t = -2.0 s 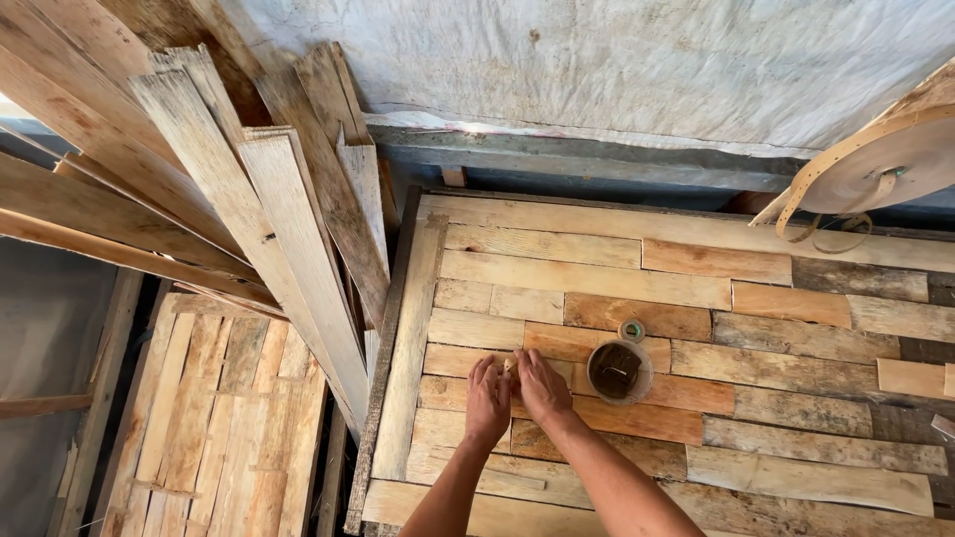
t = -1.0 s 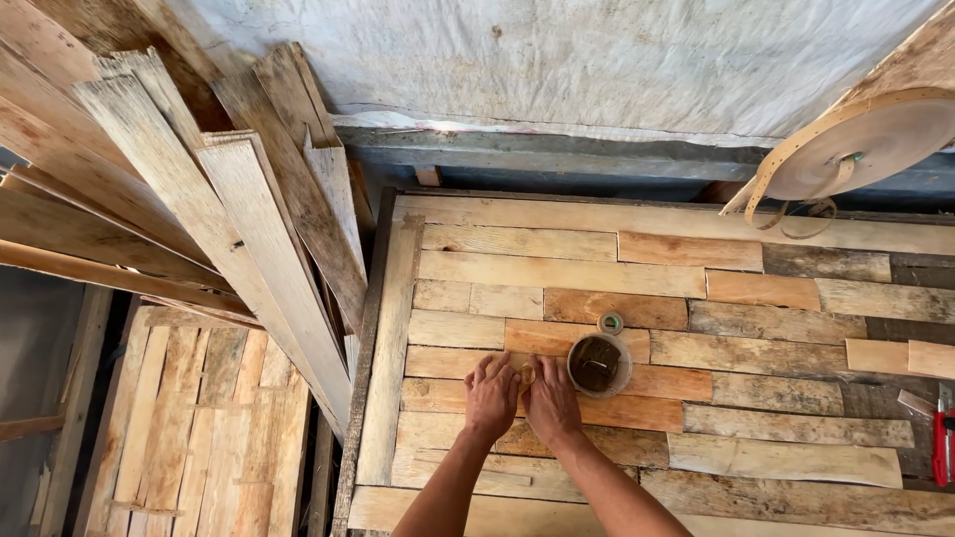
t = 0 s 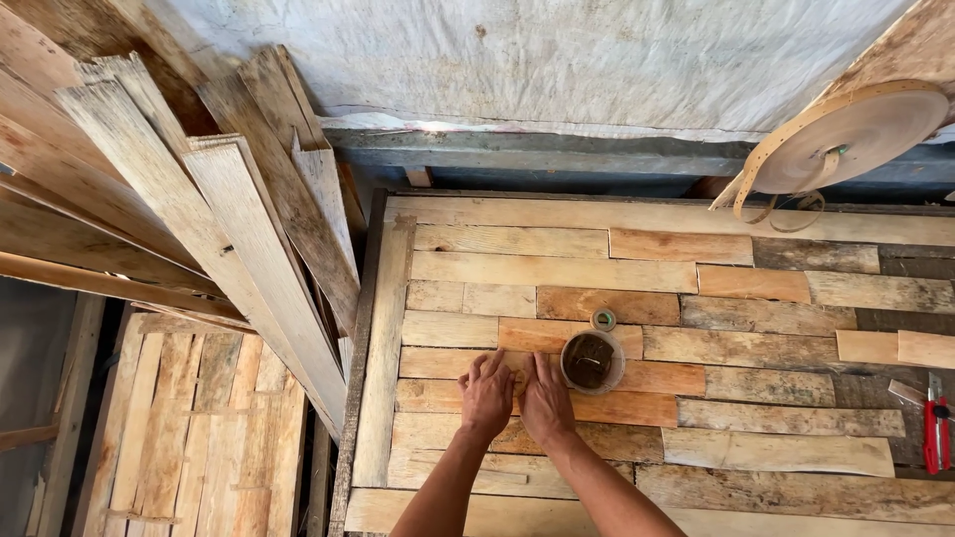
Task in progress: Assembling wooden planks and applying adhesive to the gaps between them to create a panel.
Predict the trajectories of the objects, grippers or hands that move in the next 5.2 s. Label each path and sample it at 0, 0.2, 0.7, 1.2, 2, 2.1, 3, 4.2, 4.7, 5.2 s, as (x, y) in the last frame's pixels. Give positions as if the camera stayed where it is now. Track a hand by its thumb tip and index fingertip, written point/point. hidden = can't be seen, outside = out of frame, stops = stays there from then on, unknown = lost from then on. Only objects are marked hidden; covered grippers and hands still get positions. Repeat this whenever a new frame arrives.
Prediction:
strip of brown paper tape: (519, 376) (521, 376) (518, 378) (515, 379) (481, 360) (482, 360) (466, 348) (453, 338) (480, 388) (482, 403)
left hand: (513, 374)/(510, 380) (513, 374)/(509, 385) (509, 377)/(513, 377) (509, 378)/(508, 380) (476, 359)/(477, 362) (477, 359)/(476, 363) (461, 349)/(459, 350) (447, 340)/(451, 336) (479, 390)/(480, 385) (480, 402)/(481, 398)
right hand: (522, 391)/(533, 354) (520, 391)/(533, 354) (540, 385)/(533, 344) (550, 380)/(536, 339) (510, 347)/(494, 316) (508, 345)/(492, 314) (506, 341)/(491, 314) (504, 355)/(498, 327) (519, 407)/(517, 390) (608, 386)/(602, 380)

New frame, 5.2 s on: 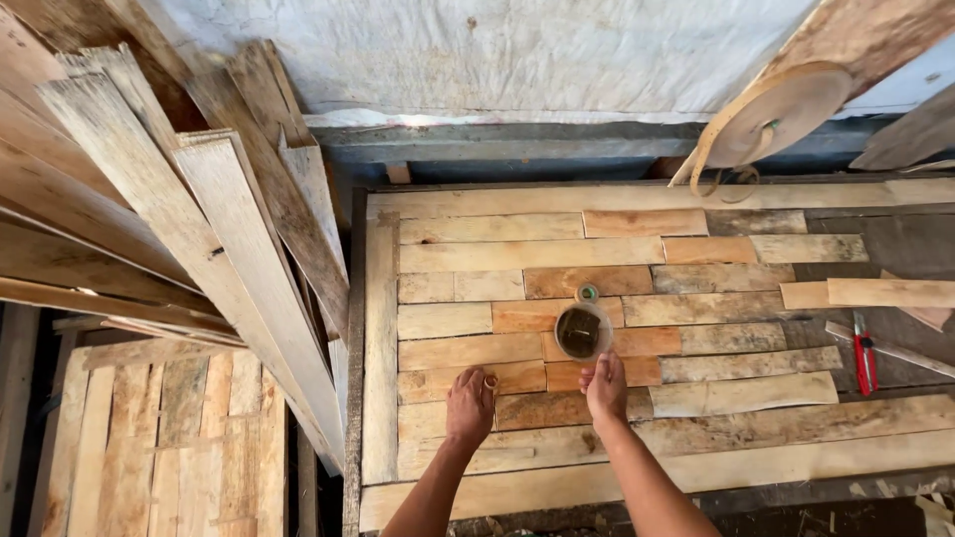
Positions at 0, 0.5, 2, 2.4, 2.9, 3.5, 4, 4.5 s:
clear plastic cup with dark contents: (582, 331) (585, 344) (584, 377) stops
strip of brown paper tape: (489, 382) (488, 381) (519, 348) (489, 354) (446, 376) stops
left hand: (488, 382)/(488, 378) (488, 382)/(486, 379) (515, 348)/(514, 350) (487, 357)/(482, 355) (445, 378)/(443, 378) stops
right hand: (604, 354)/(597, 350) (606, 358)/(596, 366) (620, 326)/(623, 306) (592, 326)/(594, 310) (492, 366)/(487, 337) (487, 365)/(485, 334) (483, 366)/(483, 331) (479, 366)/(483, 332)

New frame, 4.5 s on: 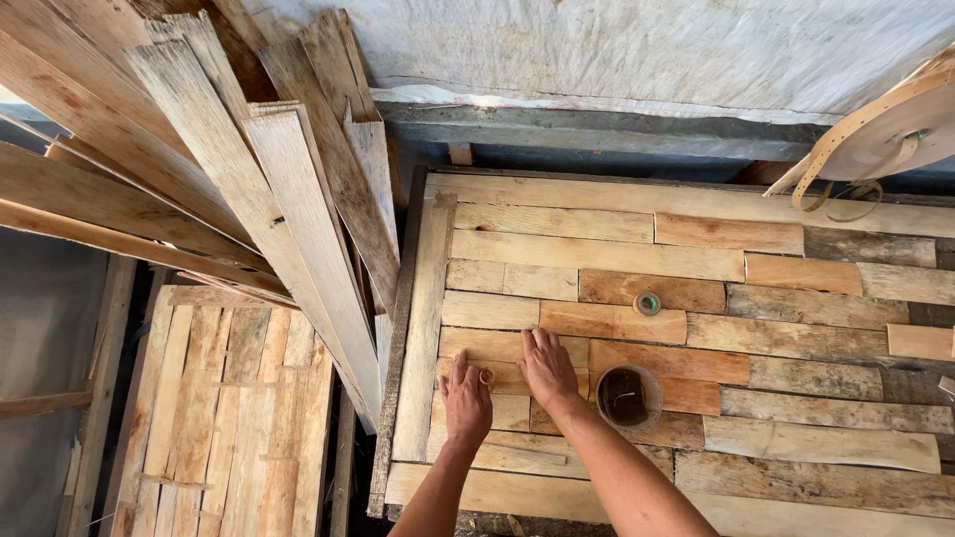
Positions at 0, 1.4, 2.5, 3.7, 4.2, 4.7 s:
strip of brown paper tape: (485, 376) (483, 366) (552, 353) (560, 353) stops
left hand: (480, 377)/(480, 375) (477, 369)/(476, 364) (551, 351)/(548, 351) (554, 352)/(554, 350) (561, 351)/(560, 352) (564, 353)/(559, 353)
right hand: (519, 364)/(528, 329) (519, 356)/(524, 318) (577, 337)/(588, 299) (641, 309)/(646, 289) (665, 330)/(676, 315) (663, 331)/(676, 316)

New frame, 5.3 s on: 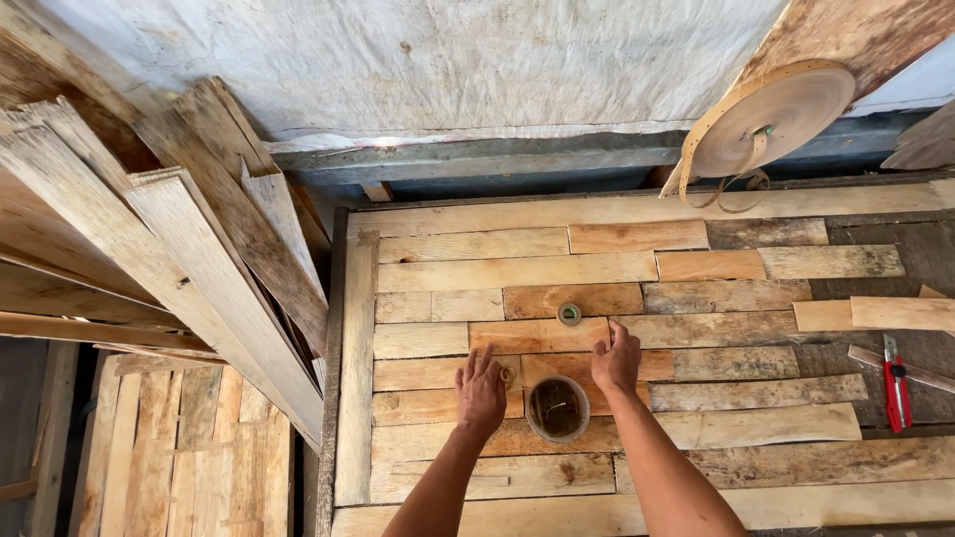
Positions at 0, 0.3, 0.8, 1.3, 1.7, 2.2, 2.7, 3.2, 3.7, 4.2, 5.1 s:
strip of brown paper tape: (506, 374) (505, 352) (514, 328) (514, 327) (516, 328) (517, 329) (503, 355) (514, 404) (521, 433) (527, 436) (536, 436)
left hand: (500, 372)/(502, 375) (500, 353)/(500, 348) (510, 331)/(507, 323) (511, 331)/(510, 324) (512, 329)/(512, 329) (514, 331)/(512, 328) (495, 349)/(502, 350) (510, 405)/(512, 407) (514, 443)/(514, 437) (534, 449)/(528, 428) (509, 430)/(506, 410)
right hand: (600, 340)/(614, 323) (610, 330)/(623, 312) (614, 317)/(627, 299) (595, 298)/(604, 280) (529, 306)/(532, 280) (530, 308)/(531, 281) (521, 332)/(520, 328) (526, 403)/(521, 391) (539, 418)/(535, 408) (532, 443)/(529, 433) (543, 480)/(536, 468)

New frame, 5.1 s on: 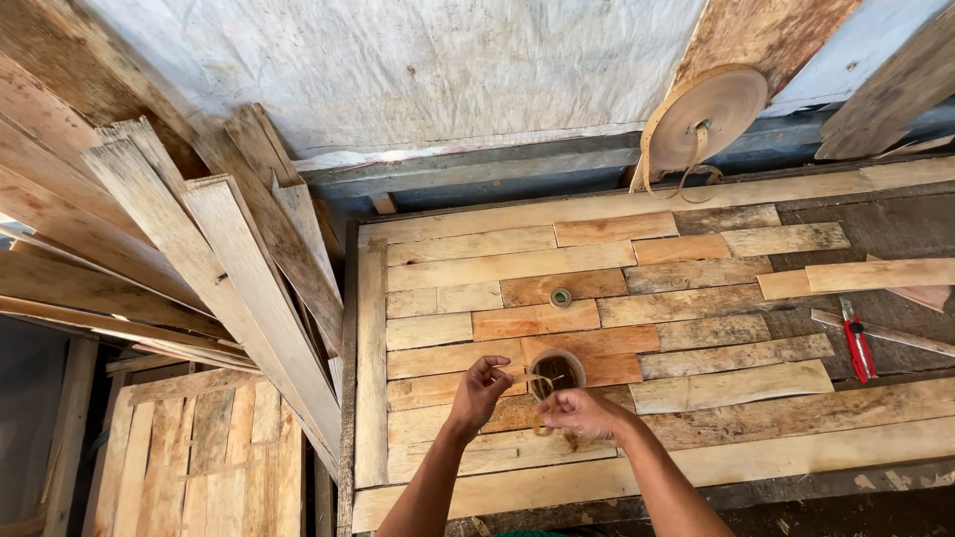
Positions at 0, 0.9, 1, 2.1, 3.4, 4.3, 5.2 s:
strip of brown paper tape: (536, 383) (538, 393) (546, 389) (553, 363) (551, 363) (527, 390) (518, 392)
left hand: (512, 377)/(509, 363) (540, 389)/(542, 394) (541, 394)/(540, 408) (544, 372)/(529, 383) (543, 377)/(537, 387) (513, 401)/(507, 415) (495, 412)/(492, 425)
right hand: (545, 421)/(538, 414) (542, 381)/(536, 373) (553, 378)/(554, 366) (544, 363)/(580, 356) (545, 362)/(585, 359) (546, 362)/(583, 363) (569, 354)/(580, 359)

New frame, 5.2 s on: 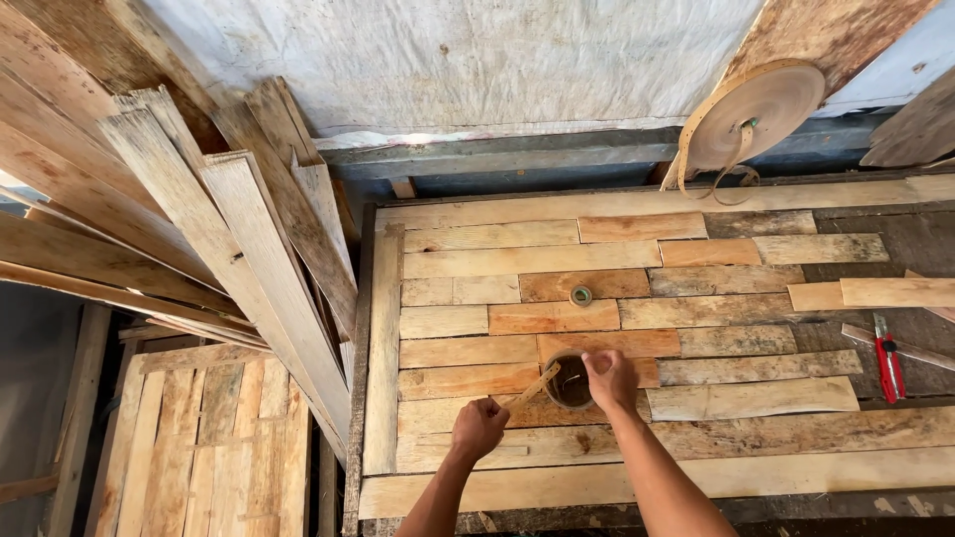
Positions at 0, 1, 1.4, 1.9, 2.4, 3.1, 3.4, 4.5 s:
strip of brown paper tape: (530, 391) (537, 391) (535, 387) (530, 382) (469, 361) (417, 344) (413, 334) (412, 324)
left hand: (504, 411)/(501, 424) (511, 419)/(507, 431) (513, 415)/(511, 428) (512, 411)/(509, 417) (457, 397)/(459, 405) (417, 379)/(421, 384) (412, 367)/(416, 371) (413, 362)/(412, 366)
right hand: (584, 355)/(595, 360) (564, 368)/(566, 360) (563, 358)/(565, 354) (556, 341)/(556, 345) (481, 318)/(487, 319) (421, 302)/(424, 307) (416, 294)/(418, 298) (414, 291)/(414, 292)

